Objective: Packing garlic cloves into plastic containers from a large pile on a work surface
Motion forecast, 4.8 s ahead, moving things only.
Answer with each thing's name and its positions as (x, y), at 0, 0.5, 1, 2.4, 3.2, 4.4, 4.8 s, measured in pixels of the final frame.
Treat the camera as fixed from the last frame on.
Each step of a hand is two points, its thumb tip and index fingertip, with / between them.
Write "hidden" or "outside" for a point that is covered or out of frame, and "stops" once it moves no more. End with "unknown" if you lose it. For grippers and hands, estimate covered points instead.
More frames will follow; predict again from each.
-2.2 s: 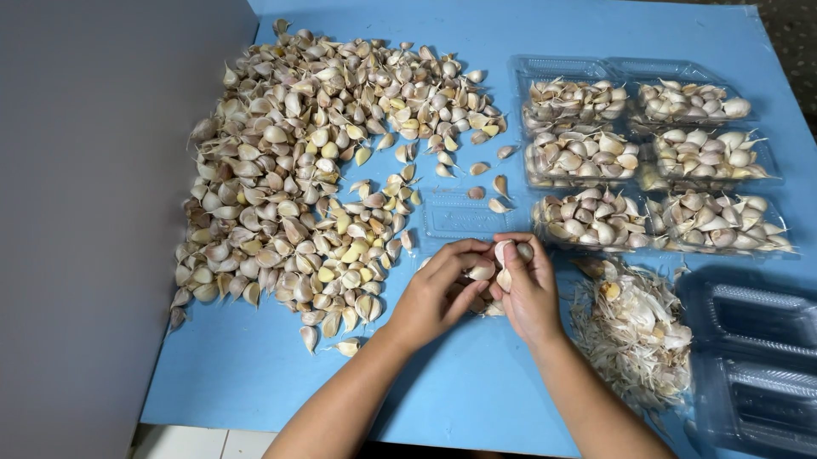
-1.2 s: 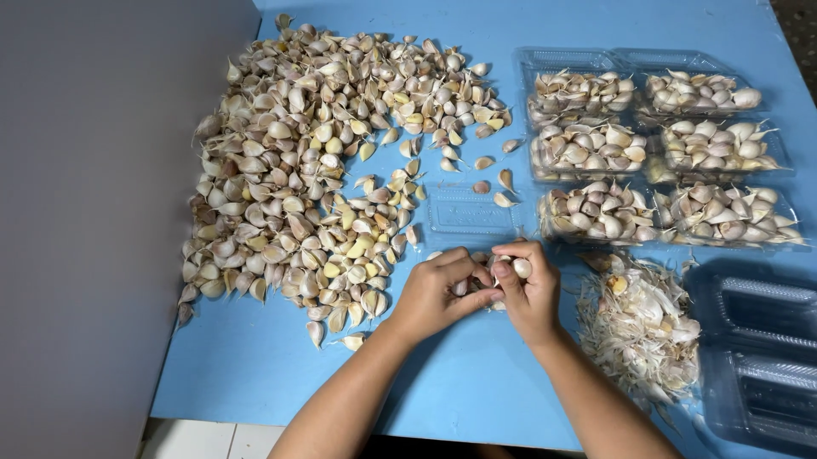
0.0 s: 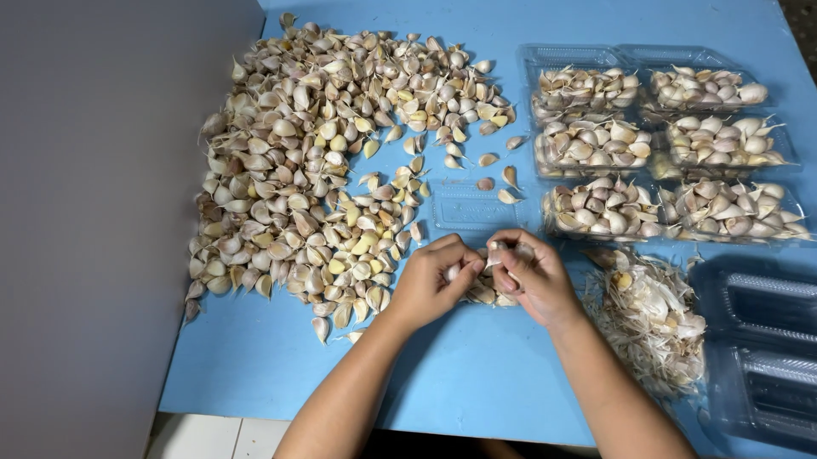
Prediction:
handful of garlic cloves: (508, 260) (499, 270) (503, 270) (507, 287) (508, 266) stops
pinkish white garlic clove: (452, 272) hidden hidden hidden (459, 251) hidden hidden
left hand: (483, 261)/(478, 271) (463, 250)/(458, 253) (461, 270)/(462, 259) (471, 297)/(467, 283) (460, 263)/(473, 232) (489, 278)/(474, 275) (481, 271)/(472, 272)
right hand: (503, 253)/(488, 241) (477, 273)/(475, 255) (486, 263)/(478, 258) (490, 295)/(490, 291) (485, 264)/(479, 250) (506, 251)/(484, 242) (505, 253)/(484, 242)

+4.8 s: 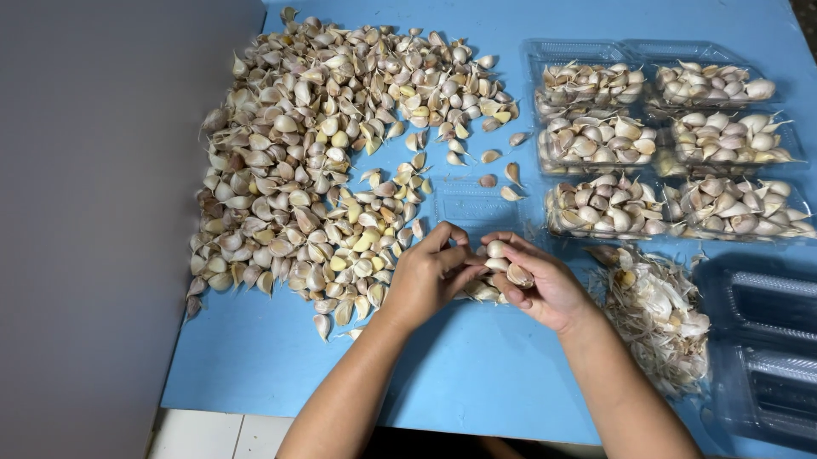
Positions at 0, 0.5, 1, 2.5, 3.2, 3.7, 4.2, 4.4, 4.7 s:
left hand: (482, 268)/(473, 269) (474, 264)/(467, 262) (478, 278)/(472, 271) (459, 267)/(452, 252) (455, 267)/(456, 252) (468, 265)/(463, 254) (462, 273)/(464, 256) (461, 275)/(462, 257) (461, 257)/(458, 244)
right hand: (507, 250)/(485, 239) (507, 249)/(490, 240) (495, 260)/(486, 251) (491, 255)/(484, 249) stops

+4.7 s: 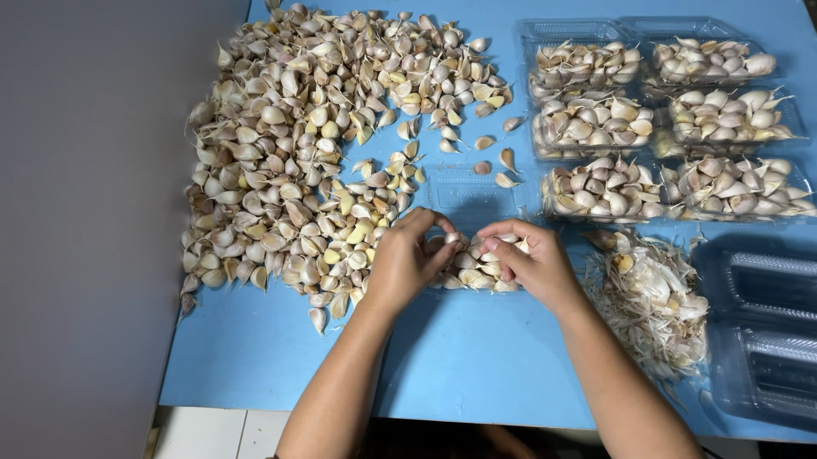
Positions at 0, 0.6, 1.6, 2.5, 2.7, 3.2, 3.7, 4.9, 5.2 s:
handful of garlic cloves: (512, 244) (513, 243) (525, 246) (540, 253) (542, 252) (549, 251) (551, 257) (556, 260) (554, 265)
pinkish white garlic clove: (452, 238) hidden hidden hidden hidden hidden hidden (434, 222) (433, 222)
left hand: (455, 247)/(452, 234) (441, 244)/(446, 234) (450, 256)/(452, 248) (461, 258)/(483, 237) (462, 257)/(479, 244) (461, 256)/(474, 251) (435, 249)/(449, 223) (452, 228)/(431, 200) (452, 228)/(433, 199)
right hand: (488, 241)/(481, 235) (488, 242)/(481, 235) (516, 256)/(496, 238) (514, 268)/(515, 264) (515, 262)/(518, 264) (520, 266)/(520, 260) (521, 278)/(522, 267) (530, 282)/(527, 269) (531, 292)/(529, 280)

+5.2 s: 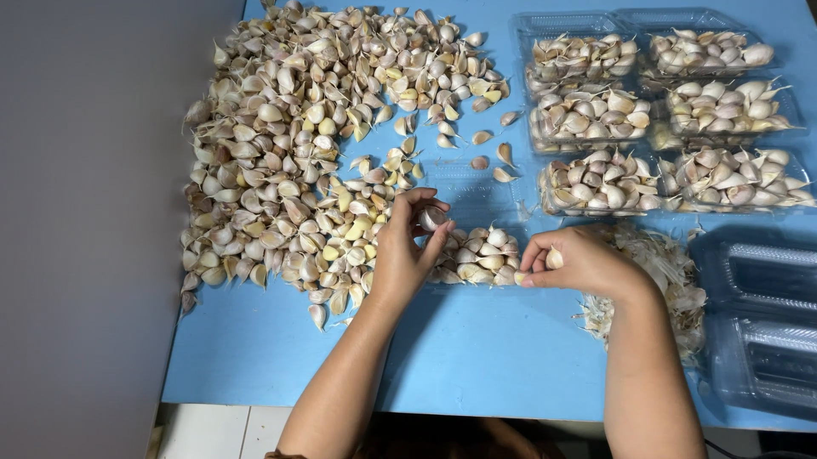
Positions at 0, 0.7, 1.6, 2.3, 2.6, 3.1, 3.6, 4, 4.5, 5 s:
handful of garlic cloves: (553, 259) (556, 253) (558, 254) (555, 254) (557, 253) (548, 240) (515, 223) (493, 227) (480, 232) (473, 229)
pinkish white garlic clove: (431, 217) (431, 217) (429, 217) (428, 217) (417, 214) (429, 220) (485, 245) (471, 240) (461, 241) hidden
left hand: (450, 223)/(431, 194) (448, 222)/(430, 194) (448, 221)/(430, 193) (448, 222)/(430, 195) (439, 216)/(421, 193) (448, 224)/(443, 206) (490, 256)/(498, 227) (485, 248)/(486, 211) (486, 245)/(480, 221) (478, 240)/(470, 223)
right hand: (530, 286)/(528, 274) (530, 270)/(524, 263) (534, 275)/(528, 265) (528, 278)/(525, 265) (531, 279)/(529, 267) (537, 263)/(519, 227) (502, 238)/(502, 192) (491, 242)/(491, 215) (486, 245)/(492, 228) (482, 241)/(484, 225)

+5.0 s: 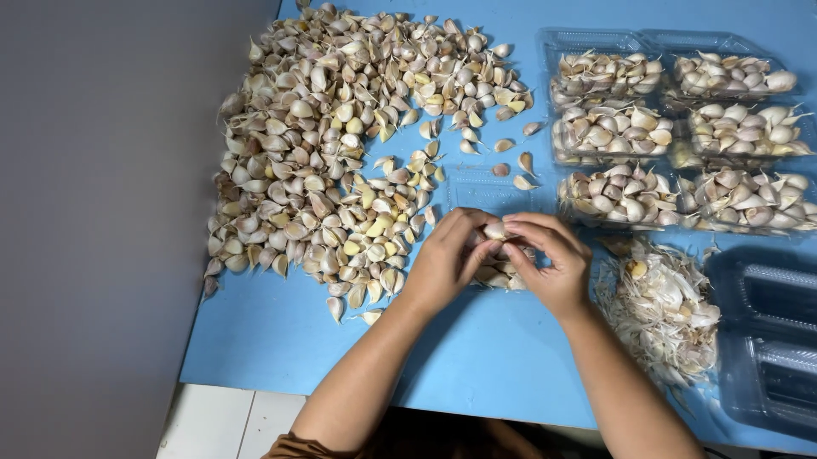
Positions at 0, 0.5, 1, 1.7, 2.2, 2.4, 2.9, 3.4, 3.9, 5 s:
small cream garlic clove: hidden hidden (377, 203) (413, 197) (517, 230) (533, 240) (534, 242) (537, 245) (537, 244) (539, 220)
left hand: (500, 241)/(493, 224) (351, 201)/(336, 188) (352, 202)/(336, 185) (372, 185)/(364, 153) (443, 218)/(447, 205) (443, 219)/(448, 205) (436, 222)/(435, 209) (427, 226)/(425, 222) (439, 241)/(440, 238) (407, 231)/(430, 217)
right hand: (503, 242)/(506, 227) (476, 227)/(465, 229) (385, 210)/(375, 200) (416, 205)/(409, 190) (519, 235)/(523, 230) (538, 240)/(545, 236) (548, 246)/(542, 236) (559, 249)/(558, 253) (539, 242)/(536, 240) (548, 226)/(536, 205)

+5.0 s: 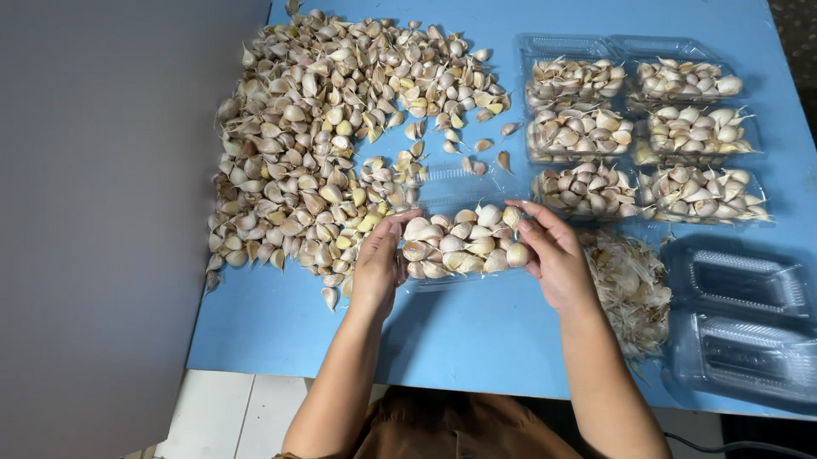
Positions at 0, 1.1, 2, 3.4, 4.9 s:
clear plastic clamshell container of garlic: (461, 231) (641, 217) (717, 176) (734, 173) (742, 172)
small cream garlic clove: (512, 217) (700, 200) hidden hidden hidden
left hand: (396, 229)/(416, 216) (564, 216)/(584, 197) (674, 185)/(655, 148) (706, 196)/(677, 144) (768, 351)/(788, 316)
right hand: (520, 223)/(510, 203) (716, 216)/(710, 201) (778, 181)/(773, 180) (769, 191)/(788, 179) outside

